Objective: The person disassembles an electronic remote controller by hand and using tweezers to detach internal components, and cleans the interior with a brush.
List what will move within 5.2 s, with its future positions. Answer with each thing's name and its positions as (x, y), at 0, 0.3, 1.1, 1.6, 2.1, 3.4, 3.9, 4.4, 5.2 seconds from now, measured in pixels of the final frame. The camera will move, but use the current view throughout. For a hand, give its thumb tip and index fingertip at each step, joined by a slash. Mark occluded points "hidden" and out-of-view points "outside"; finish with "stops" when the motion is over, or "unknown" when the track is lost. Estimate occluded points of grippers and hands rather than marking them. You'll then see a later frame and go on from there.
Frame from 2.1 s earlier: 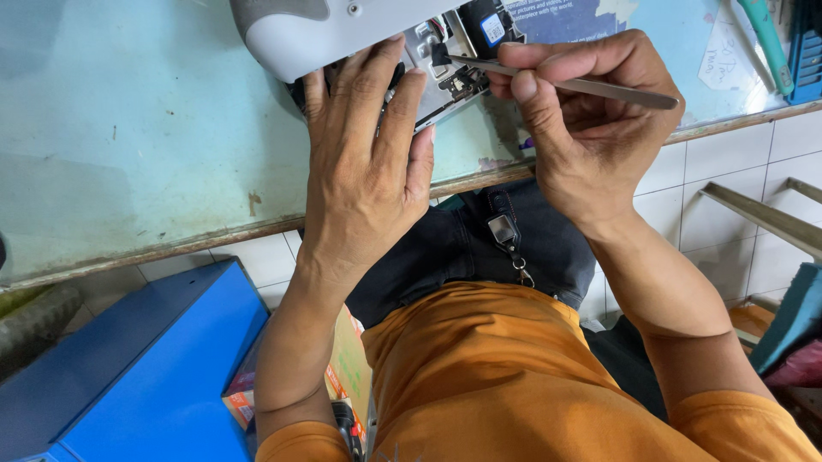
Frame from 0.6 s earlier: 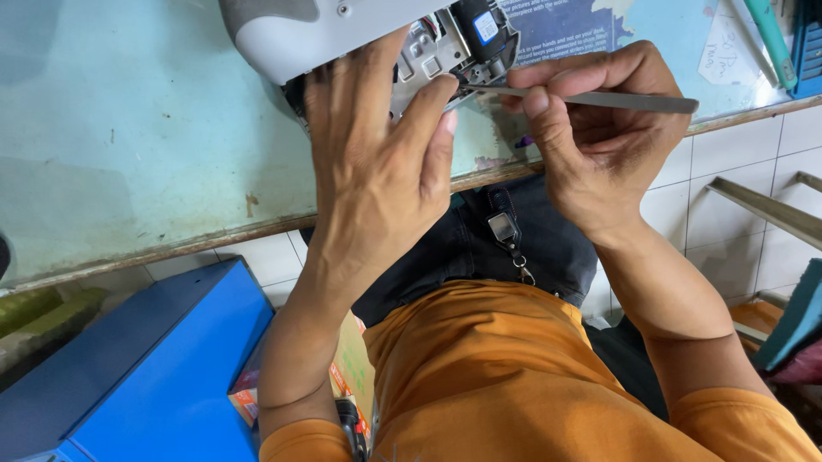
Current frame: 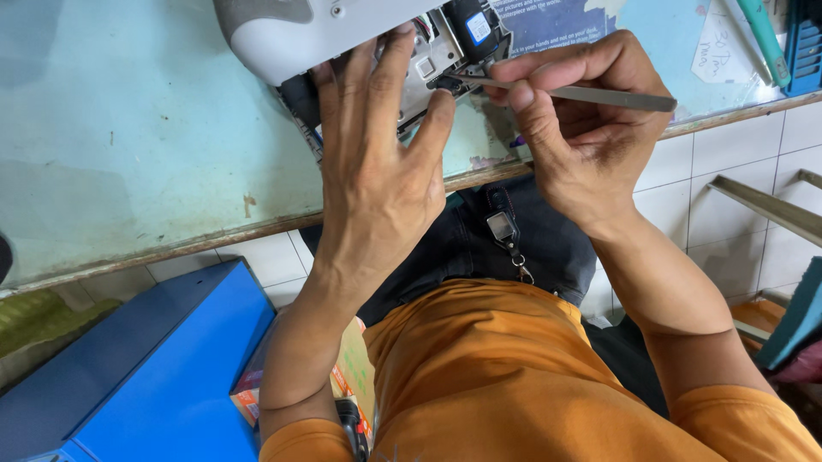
metal tweezers: (565, 91) (587, 84) (476, 164) (485, 122) (493, 103) (498, 105) (501, 112) (501, 103) (528, 84)
left hand: (430, 132)/(440, 97) (341, 150)/(352, 126) (386, 159)/(336, 118) (388, 157)/(337, 113) (391, 157)/(338, 116) (391, 158)/(341, 117) (391, 157)/(341, 116) (392, 157)/(342, 115) (379, 149)/(353, 110)
right hand: (524, 81)/(551, 77) (545, 86)/(580, 66) (443, 151)/(458, 148) (443, 124)/(467, 105) (445, 110)/(471, 92) (447, 108)/(478, 97) (445, 115)/(480, 106) (445, 107)/(482, 97) (480, 92)/(516, 78)

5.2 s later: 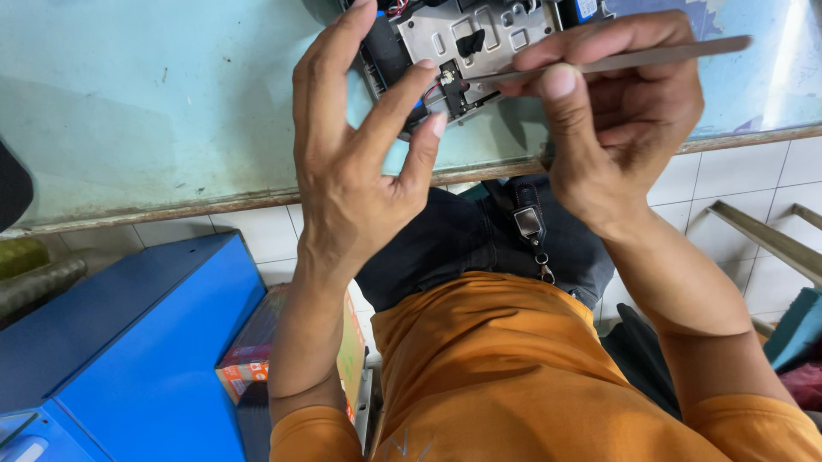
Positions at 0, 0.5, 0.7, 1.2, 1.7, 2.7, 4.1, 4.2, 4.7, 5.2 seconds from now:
metal tweezers: (606, 63) (590, 99) (584, 112) (573, 137) (498, 134) (506, 152) hidden hidden (547, 52) (584, 63)
green toothbrush: hidden hidden (788, 41) (537, 125) (487, 158) (467, 163) hidden hidden (781, 105) (781, 105)
open remote controller body: (478, 38) (455, 36) (462, 35) (469, 32) (454, 35) (465, 42) (465, 50) (461, 40) (470, 48) (468, 46)
left hand: (442, 117)/(429, 73) (421, 91)/(416, 84) (418, 102)/(412, 91) (420, 80)/(417, 66) (403, 83)/(400, 77) (428, 119)/(413, 81) (423, 119)/(415, 88) (424, 117)/(414, 86) (436, 119)/(423, 80) (441, 119)/(426, 78)
right hand: (559, 67)/(593, 58) (748, 61)/(731, 60) (781, 63)/(774, 44) (537, 159)/(535, 148) (483, 155)/(462, 145) (472, 162)/(485, 162) (757, 37)/(759, 41) (769, 17)/(770, 28) (541, 64)/(531, 61) (505, 82)/(523, 64)

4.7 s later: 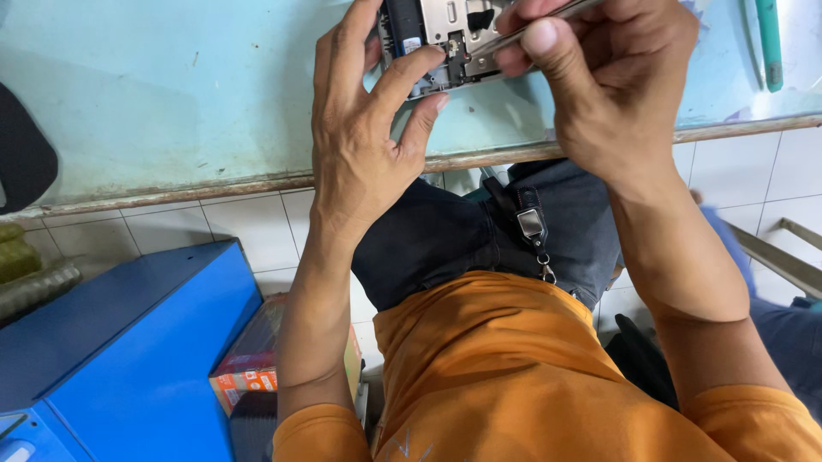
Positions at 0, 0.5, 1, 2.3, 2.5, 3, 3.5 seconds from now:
metal tweezers: (552, 21) (587, 30) (557, 22) (508, 23) (504, 24) stops
right hand: (547, 32)/(537, 32) (513, 50)/(530, 34) (508, 36)/(519, 32) (522, 26)/(515, 20) (524, 19)/(512, 15) (522, 19)/(514, 17) (520, 22)/(519, 15)

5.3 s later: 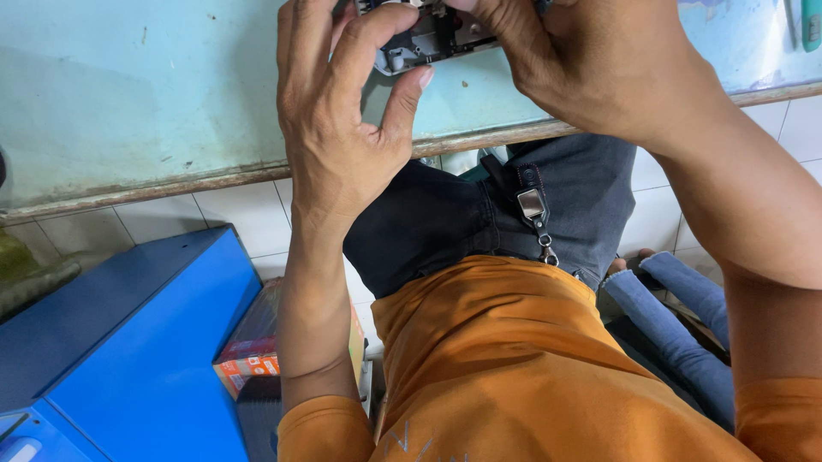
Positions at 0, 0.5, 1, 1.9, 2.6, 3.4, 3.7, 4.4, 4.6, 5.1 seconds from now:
open remote controller body: (439, 23) (436, 22) (467, 13) outside outside outside outside outside outside outside
left hand: (432, 72)/(403, 25) (430, 73)/(400, 27) (429, 72)/(403, 25) (432, 62)/(409, 10) (482, 56)/outside (443, 26)/outside (396, 7)/outside outside (402, 1)/outside (405, 4)/outside
right hand: (469, 7)/(473, 7) (477, 1)/(474, 2) outside outside outside outside (540, 15)/outside outside outside outside

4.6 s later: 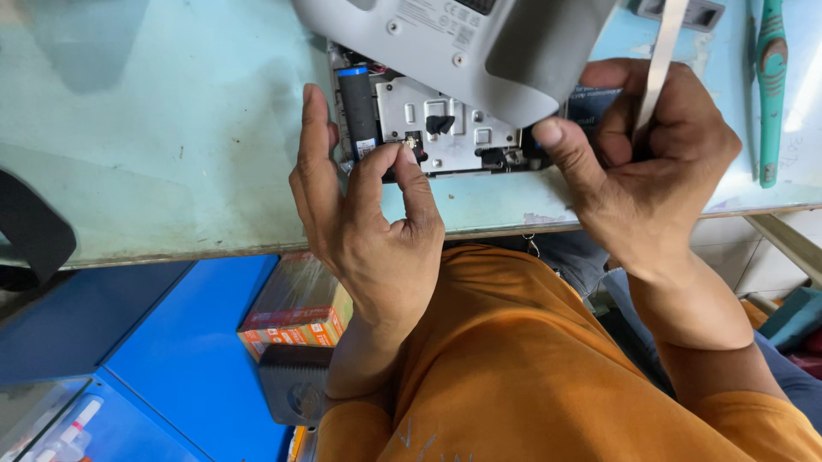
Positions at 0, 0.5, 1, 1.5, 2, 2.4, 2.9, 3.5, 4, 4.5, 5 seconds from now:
metal tweezers: (658, 71) (690, 92) (694, 153) (663, 210) (612, 232) (609, 225) (618, 217) (613, 224) (623, 229) (640, 233) (565, 228)
open remote controller body: (446, 123) (450, 125) (467, 122) (490, 128) (486, 124) (485, 124) (482, 124) (485, 124) (486, 123) (488, 130) (496, 142)
grey controller back cover: (456, 28) (455, 56) stops
small black tape piece: (492, 158) (492, 158) (492, 158) (492, 158) (492, 158) (569, 157) (563, 149) (545, 144) stops
left hand: (402, 155)/(392, 150) (404, 161)/(395, 150) (402, 182)/(386, 176) (427, 195)/(400, 183) (426, 194)/(403, 185) (426, 193)/(403, 185) (425, 194)/(399, 185) (428, 193)/(402, 185) (425, 193)/(402, 183) (426, 196)/(403, 189) (432, 204)/(405, 199)
right hand: (542, 122)/(593, 86) (645, 133)/(605, 124) (719, 162)/(644, 156) (611, 194)/(634, 188) (571, 208)/(599, 209) (579, 198)/(601, 207) (586, 195)/(620, 207) (580, 199)/(611, 211) (581, 201)/(614, 207) (593, 210)/(617, 207) (508, 221)/(534, 207)

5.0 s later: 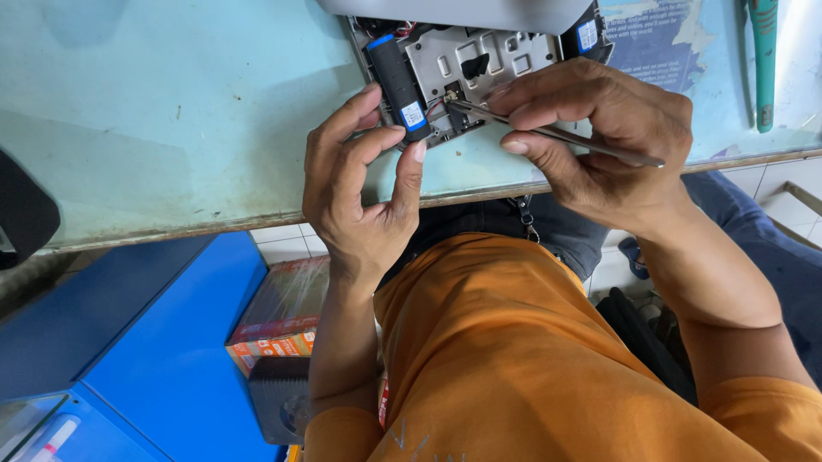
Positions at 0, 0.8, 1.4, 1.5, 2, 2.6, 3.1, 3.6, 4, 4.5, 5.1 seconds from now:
metal tweezers: (556, 133) (613, 123) (554, 65) (493, 99) (438, 82) (407, 140) (393, 113) (391, 88) (389, 83) (462, 73) (437, 99)
open remote controller body: (482, 64) (469, 73) (478, 52) (480, 51) (457, 28) (436, 30) (439, 24) (436, 19) (437, 14) (472, 24) (460, 32)
left hand: (421, 142)/(394, 131) (436, 125)/(439, 101) (432, 103)/(429, 99) (431, 101)/(427, 97) (423, 101)/(414, 93) (375, 117)/(393, 98) (392, 109)/(391, 95) (384, 112)/(397, 84) (391, 110)/(385, 95) (419, 88)/(420, 79) (408, 109)/(414, 98)
right hand: (498, 135)/(523, 116) (567, 123)/(591, 112) (542, 115)/(519, 103) (489, 115)/(476, 94) (436, 115)/(437, 91) (434, 123)/(427, 87) (423, 104)/(428, 63) (428, 101)/(437, 63) (428, 114)/(436, 66) (467, 92)/(469, 59) (462, 95)/(444, 78)

